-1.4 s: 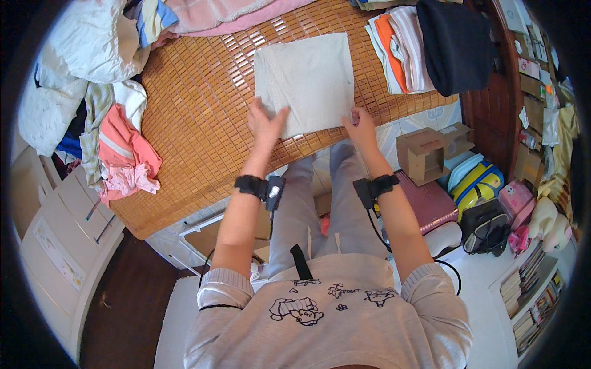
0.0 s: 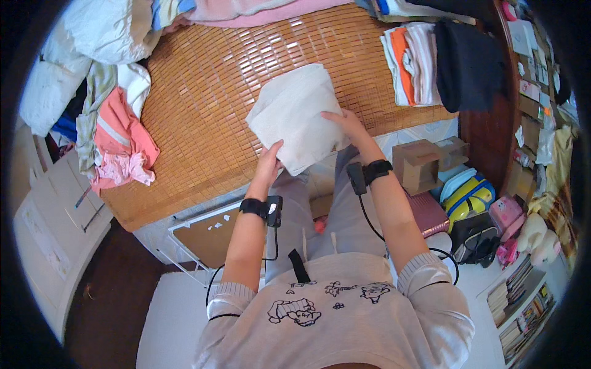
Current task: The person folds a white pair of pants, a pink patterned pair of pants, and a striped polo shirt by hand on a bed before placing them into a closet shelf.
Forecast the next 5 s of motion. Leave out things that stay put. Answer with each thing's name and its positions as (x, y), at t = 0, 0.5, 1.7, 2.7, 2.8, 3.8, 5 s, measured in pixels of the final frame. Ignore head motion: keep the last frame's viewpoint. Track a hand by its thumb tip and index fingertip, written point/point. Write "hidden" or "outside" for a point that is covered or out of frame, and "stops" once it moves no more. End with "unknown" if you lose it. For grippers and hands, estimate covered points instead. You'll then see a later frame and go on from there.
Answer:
white pants: (297, 118) (367, 115) (469, 65) stops
pink patterned pants: (123, 170) (123, 170) (123, 170) (123, 170) (123, 170) (124, 174) (89, 179)
left hand: (283, 141)/(283, 137) (323, 123)/(319, 110) (463, 88)/(469, 46) (245, 195)/(251, 194) (244, 196)/(250, 195) (163, 148)/(162, 149) (114, 148)/(112, 149)
right hand: (325, 118)/(328, 115) (404, 109)/(394, 101) (469, 63)/(481, 40) (441, 166)/(438, 170) (439, 163)/(436, 168) (424, 149)/(422, 147) (403, 142)/(404, 134)

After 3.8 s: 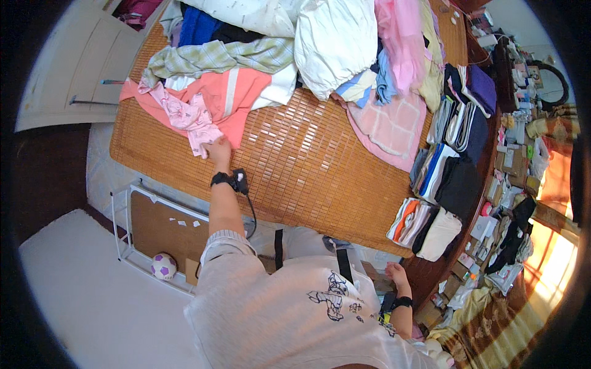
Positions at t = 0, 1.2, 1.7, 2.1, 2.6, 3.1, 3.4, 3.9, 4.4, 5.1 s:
pink patterned pants: (187, 118) (189, 95) (306, 185) (422, 300) (477, 312) (477, 307) (476, 303) (466, 301) (463, 305) (459, 317)
left hand: (230, 137)/(226, 135) (230, 107)/(227, 104) (339, 187)/(349, 168) (429, 273)/(443, 258) (487, 316)/(514, 304) unknown
right hand: (388, 266)/(385, 265) (385, 257)/(386, 254) (375, 234)/(389, 206) (426, 258)/(440, 245) (504, 319)/(513, 307) unknown

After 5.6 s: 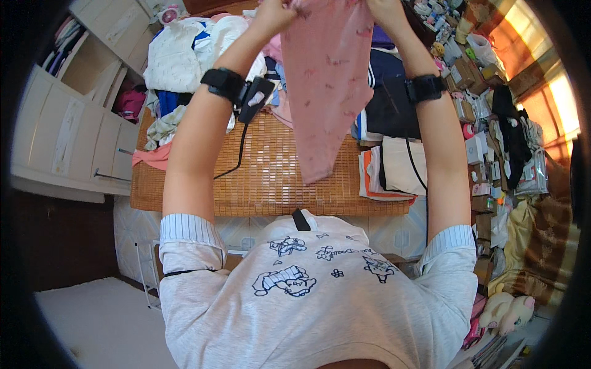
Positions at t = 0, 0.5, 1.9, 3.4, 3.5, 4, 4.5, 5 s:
pink patterned pants: (326, 83) (345, 49) (320, 174) (320, 184) (319, 172) (316, 169) (318, 181) (326, 184)
left hand: (299, 12)/(300, 3) (308, 8)/outside (304, 199)/(304, 189) (300, 208)/(301, 213) (297, 185)/(299, 189) (301, 177)/(298, 177) (302, 198)/(301, 196) (309, 199)/(314, 204)
right hand: outside outside (337, 185)/(336, 175) (349, 206)/(346, 210) (350, 186)/(346, 190) (331, 183)/(340, 182) (329, 200)/(330, 201) (327, 188)/(332, 181)

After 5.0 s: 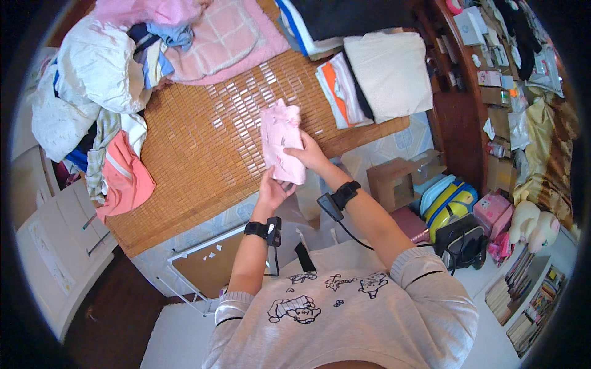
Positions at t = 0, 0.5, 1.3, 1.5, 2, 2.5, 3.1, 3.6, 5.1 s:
pink patterned pants: (283, 143) (357, 110) (393, 71) (385, 72) (395, 72) stops
left hand: (273, 168)/(283, 167) (305, 115)/(327, 109) (378, 89)/(376, 51) (379, 95)/(367, 56) (259, 123)/(257, 126) (216, 210)/(222, 212) (187, 185)/(192, 185) (193, 168)/(196, 171) (206, 184)/(208, 186)
right hand: (288, 149)/(290, 133) (403, 111)/(392, 80) (401, 72)/(404, 48) (385, 77)/(389, 52) (403, 80)/(403, 60) (398, 178)/(396, 179) (374, 148)/(375, 153) (397, 185)/(396, 188) (402, 190)/(397, 190)

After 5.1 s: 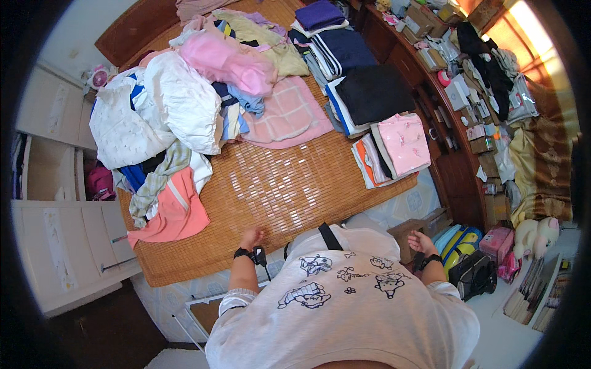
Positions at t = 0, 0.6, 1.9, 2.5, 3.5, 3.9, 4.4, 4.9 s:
stack of folded clothes with black top: (372, 95) (372, 95) (372, 95) (372, 95) (372, 95) (372, 95) (372, 95) (370, 108)
left hand: (260, 227)/(261, 229) (290, 241)/(294, 243) (312, 235)/(313, 238) (397, 159)/(395, 156) (390, 111)/(374, 92) (392, 111)/(376, 93) (378, 102)/(366, 96) (347, 107)/(325, 113)
right hand: (415, 230)/(412, 232) (434, 201)/(431, 203) (434, 234)/(432, 235) (446, 233)/(443, 234) (474, 208)/(472, 207) (478, 158)/(476, 157) (455, 108)/(450, 107) (405, 92)/(396, 92)

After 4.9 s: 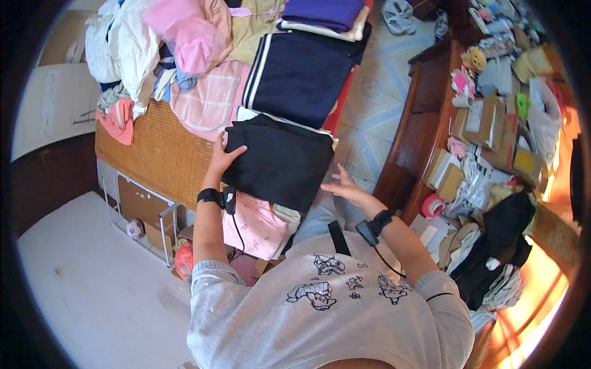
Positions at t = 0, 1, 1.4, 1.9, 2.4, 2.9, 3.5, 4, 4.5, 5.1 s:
stack of folded clothes with black top: (277, 163) (284, 171) (286, 175) (294, 177) (343, 193) (380, 213) (344, 274) (288, 313) (247, 325) (177, 286)
left hand: (242, 147)/(223, 135) (256, 148)/(254, 133) (256, 155)/(262, 144) (265, 158)/(275, 147) (301, 185)/(317, 163) (333, 205)/(335, 180) (300, 290)/(300, 269) (269, 324)/(269, 311) (250, 336)/(244, 324) (187, 304)/(185, 294)
right hand: (325, 188)/(340, 170) (331, 184)/(328, 179) (338, 180)/(337, 181) (339, 183)/(338, 184) (385, 178)/(380, 175) (425, 192)/(415, 180) (391, 254)/(374, 233) (294, 306)/(283, 288) (235, 320)/(235, 305) (161, 273)/(164, 260)

